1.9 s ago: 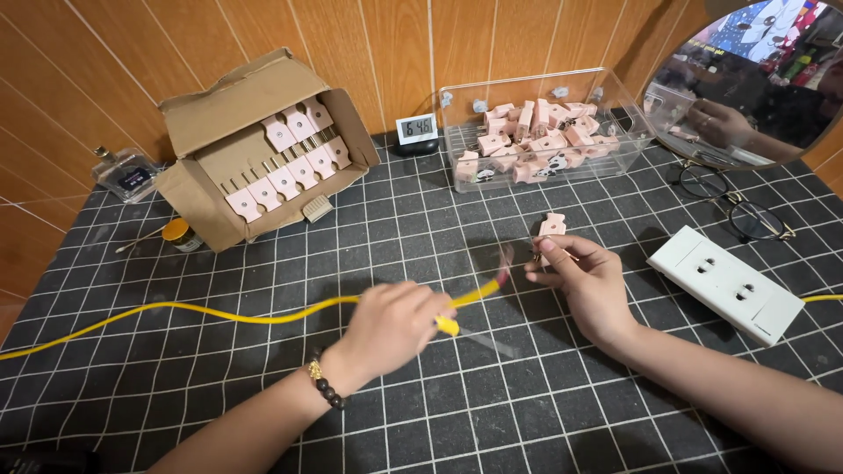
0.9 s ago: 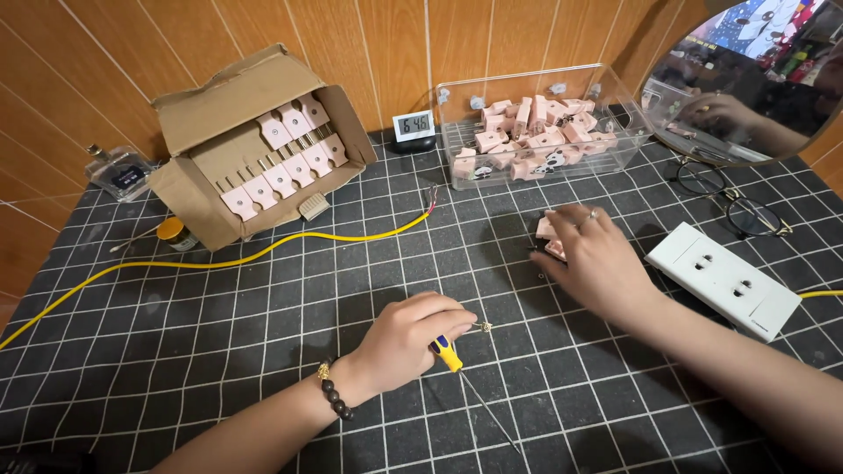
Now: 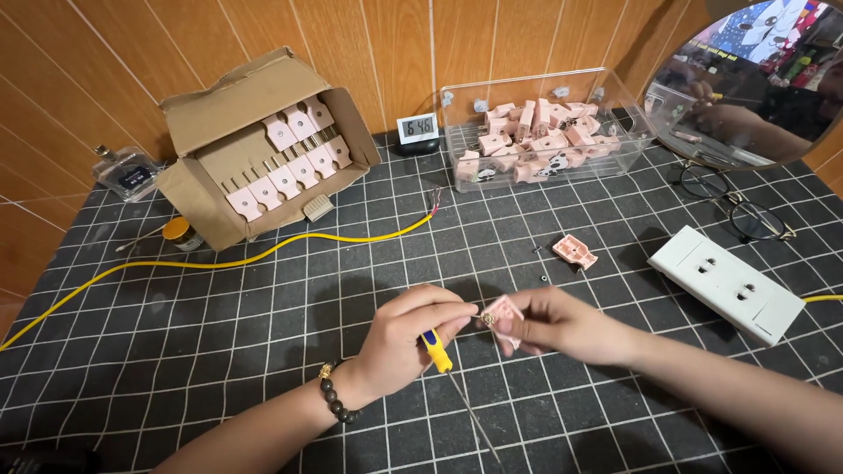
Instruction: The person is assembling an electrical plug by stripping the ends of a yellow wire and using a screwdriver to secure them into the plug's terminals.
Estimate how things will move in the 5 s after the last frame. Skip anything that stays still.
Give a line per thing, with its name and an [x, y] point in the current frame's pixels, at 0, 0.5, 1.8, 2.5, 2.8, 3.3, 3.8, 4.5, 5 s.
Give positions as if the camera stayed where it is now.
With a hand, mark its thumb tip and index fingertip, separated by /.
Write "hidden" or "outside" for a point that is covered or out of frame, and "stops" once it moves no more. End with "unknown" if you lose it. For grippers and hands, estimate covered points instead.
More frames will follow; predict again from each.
yellow and blue screwdriver: [444, 366] [460, 381] [458, 302] [461, 294] [462, 299] [460, 300] [462, 302] [441, 277] [445, 278]
pink plug base half: [503, 320] [500, 339] [529, 271] [531, 276] [531, 276] [530, 279] [532, 277] [594, 206] [583, 231]
metal plug prong: [483, 317] [492, 335] [517, 263] [516, 264] [515, 266] [514, 268] [516, 265] hidden hidden
left hand: [465, 320]/[473, 309] [455, 322]/[485, 325] [448, 313]/[455, 293] [459, 309]/[462, 291] [456, 312]/[460, 291] [467, 322]/[464, 286] [459, 311]/[470, 305] [435, 287]/[443, 266] [440, 287]/[448, 266]
right hand: [496, 331]/[495, 349] [492, 360]/[487, 365] [517, 277]/[505, 274] [519, 284]/[529, 297] [518, 286]/[538, 301] [519, 288]/[536, 301] [520, 287]/[529, 299] [581, 214]/[598, 232] [581, 230]/[577, 249]

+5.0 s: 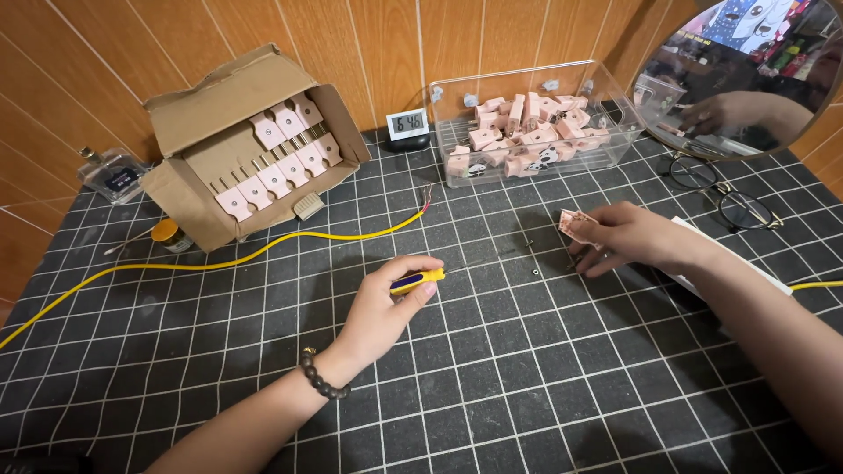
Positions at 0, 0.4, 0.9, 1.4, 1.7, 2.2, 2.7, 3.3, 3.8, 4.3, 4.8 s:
yellow and blue screwdriver: [437, 274] [416, 325] [441, 319] [426, 374] [432, 374] [417, 299] [442, 279] [449, 293] [450, 294] [458, 298] [437, 266]
pink plug base half: [576, 224] [547, 244] [510, 303] [501, 330] [497, 340] [508, 296] [529, 261] [525, 265] [524, 268] [528, 266] [592, 193]
metal plug prong: hidden hidden [506, 278] [485, 309] [480, 318] [499, 272] [535, 242] [530, 246] [527, 247] [530, 248] [523, 258]
metal plug prong: [578, 254] [555, 272] [521, 298] [482, 329] [478, 332] [490, 278] [522, 242] [515, 246] [515, 249] [517, 250] [510, 260]
left hand: [433, 284]/[441, 262] [459, 309]/[469, 312] [463, 328]/[469, 311] [463, 330]/[474, 320] [466, 333]/[476, 322] [451, 308]/[450, 290] [439, 292]/[443, 271] [441, 298]/[452, 287] [444, 300]/[453, 289] [448, 312]/[464, 309] [428, 295]/[445, 278]
right hand: [573, 223]/[570, 242] [539, 233]/[521, 254] [502, 301]/[477, 316] [495, 324]/[491, 355] [490, 342]/[494, 363] [499, 292]/[495, 317] [522, 257]/[510, 265] [513, 266]/[506, 278] [515, 270]/[509, 285] [519, 280]/[515, 282] [582, 193]/[579, 197]

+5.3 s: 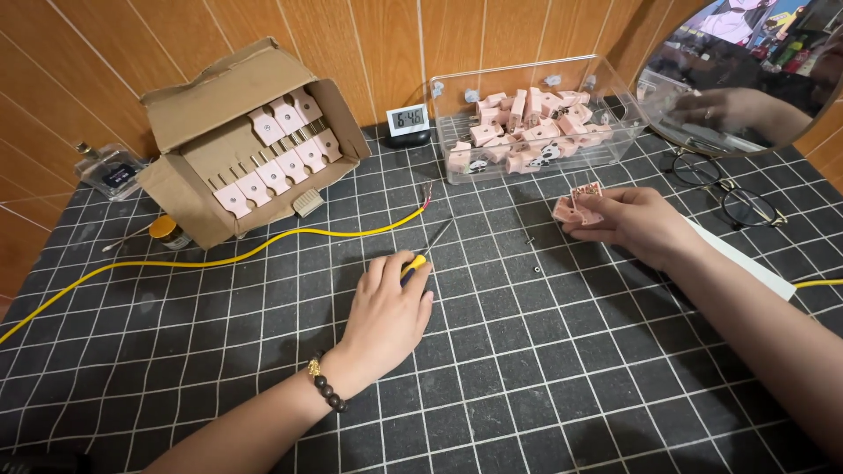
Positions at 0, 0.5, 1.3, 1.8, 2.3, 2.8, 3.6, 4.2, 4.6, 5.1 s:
pink plug base half: [587, 201] [510, 295] [500, 305] [490, 314] [486, 318] [557, 217] [534, 263] [513, 284] [504, 288] [499, 283]
pink plug cover half: [566, 211] [522, 318] [476, 318] [477, 316] [480, 319] [553, 218] [531, 263] [509, 285] [503, 290] [499, 287]
metal plug prong: [514, 267] [506, 277] [498, 284] hidden hidden hidden [535, 237] [508, 256] hidden hidden
metal plug prong: [501, 270] [492, 281] [485, 288] hidden hidden hidden [522, 240] [498, 260] hidden hidden
left hand: [427, 294]/[426, 271] [482, 341]/[494, 311] [482, 341]/[474, 306] [487, 340]/[477, 311] [487, 345]/[482, 312] [482, 340]/[476, 276] [474, 338]/[486, 297] [457, 336]/[475, 331] [452, 331]/[457, 312] [421, 327]/[432, 327]
right hand: [579, 196]/[579, 203] [512, 300]/[488, 311] [494, 311]/[473, 312] [498, 304]/[465, 309] [498, 310]/[467, 317] [554, 229]/[552, 222] [535, 265]/[509, 260] [512, 285]/[495, 291] [501, 302]/[490, 290] [503, 306]/[486, 281]

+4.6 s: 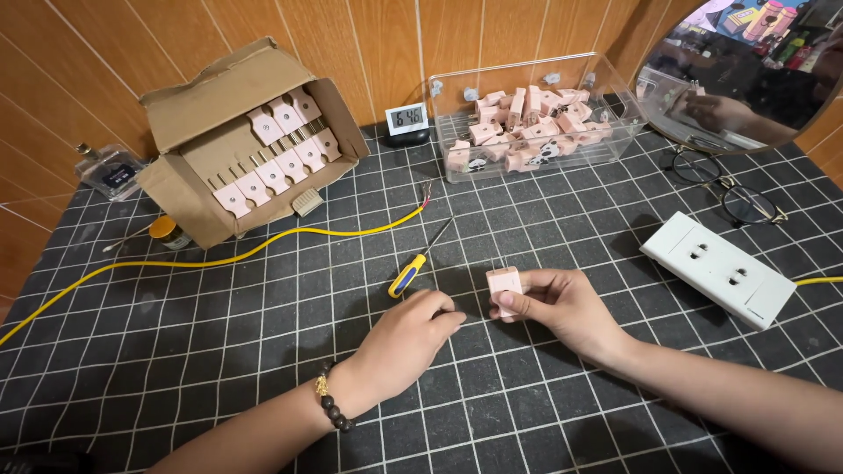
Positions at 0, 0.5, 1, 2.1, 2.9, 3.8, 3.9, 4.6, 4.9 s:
yellow and blue screwdriver: [420, 259] [420, 259] [420, 259] [420, 259] [420, 259] [421, 259] [426, 253] [454, 290] [452, 289]
pink plug base half: [504, 288] [499, 284] [482, 304] [460, 301] [482, 326] [522, 253] [525, 246] [520, 252] [521, 254]
pink plug cover half: [503, 291] [499, 288] [478, 308] [463, 299] [486, 323] [522, 256] [524, 249] [519, 255] [517, 258]
small dark screw: hidden hidden [475, 319] hidden hidden [522, 256] [523, 249] [519, 256] [516, 260]
left hand: [452, 331]/[457, 313] [422, 327]/[432, 328] [472, 328]/[475, 315] [461, 302]/[462, 288] [480, 335]/[478, 310] [406, 283]/[418, 255] [406, 268]/[420, 248] [450, 303]/[445, 288] [446, 297]/[442, 292]
right hand: [502, 302]/[491, 290] [503, 306]/[486, 281] [489, 335]/[483, 315] [508, 312]/[505, 305] [497, 311]/[482, 328] [519, 262]/[517, 263] [519, 258]/[518, 255] [514, 266]/[517, 260] [516, 275]/[522, 265]

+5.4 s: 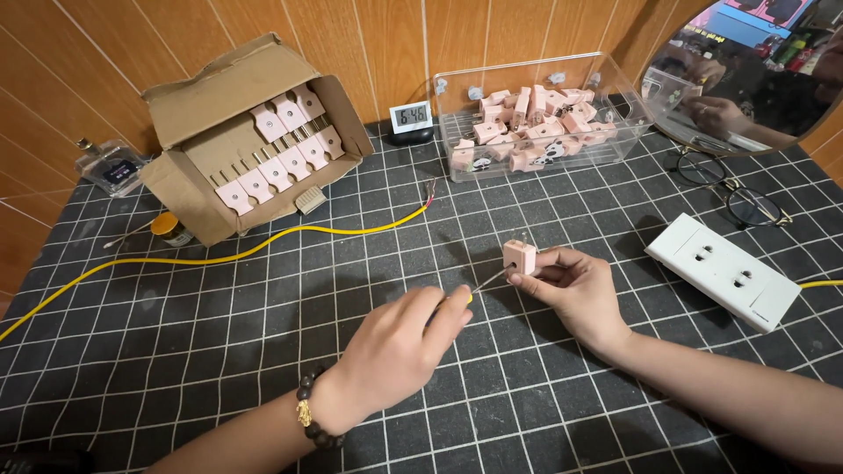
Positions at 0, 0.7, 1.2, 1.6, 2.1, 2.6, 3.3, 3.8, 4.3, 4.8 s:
yellow and blue screwdriver: [468, 298] [470, 308] [463, 303] [473, 314] [474, 317] [468, 317] [460, 313] [463, 310] [466, 306] [464, 300]
left hand: [464, 314]/[464, 291] [474, 336]/[462, 306] [468, 316]/[444, 311] [476, 336]/[465, 309] [473, 336]/[466, 312] [481, 342]/[452, 315] [461, 326]/[466, 307] [476, 332]/[456, 296] [456, 315]/[468, 314] [460, 319]/[458, 295]

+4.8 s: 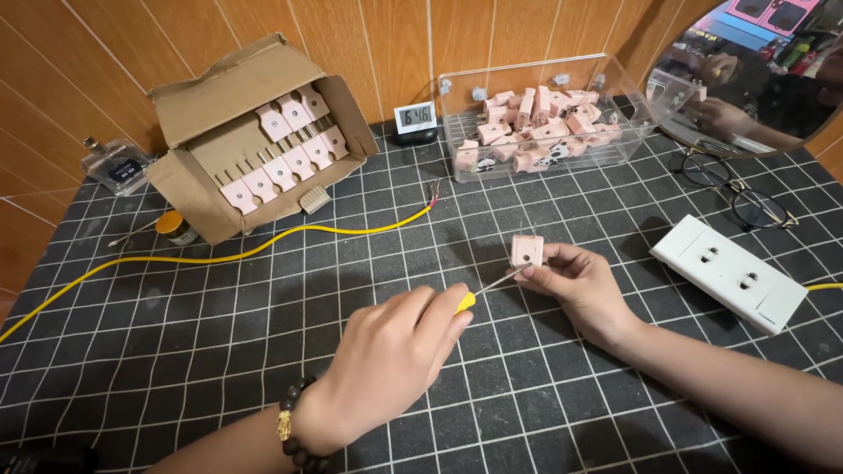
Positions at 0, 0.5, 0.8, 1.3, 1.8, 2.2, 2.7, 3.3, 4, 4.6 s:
yellow and blue screwdriver: [469, 299] [466, 289] [468, 300] [469, 305] [463, 294] [457, 287] [458, 291] [462, 290] [458, 286] [459, 284]
left hand: [465, 318]/[463, 294] [465, 309]/[460, 279] [463, 313]/[462, 303] [475, 325]/[463, 306] [463, 298]/[456, 312] [441, 275]/[456, 285] [452, 296]/[459, 277] [468, 309]/[464, 275] [454, 290]/[464, 276] [447, 268]/[469, 296]
right hand: [528, 271]/[524, 256] [529, 272]/[530, 261] [528, 273]/[531, 262] [521, 284]/[526, 269] [525, 285]/[535, 267] [528, 275]/[543, 256] [522, 281]/[532, 264] [522, 282]/[526, 272] [518, 276]/[528, 268] [532, 276]/[545, 260]

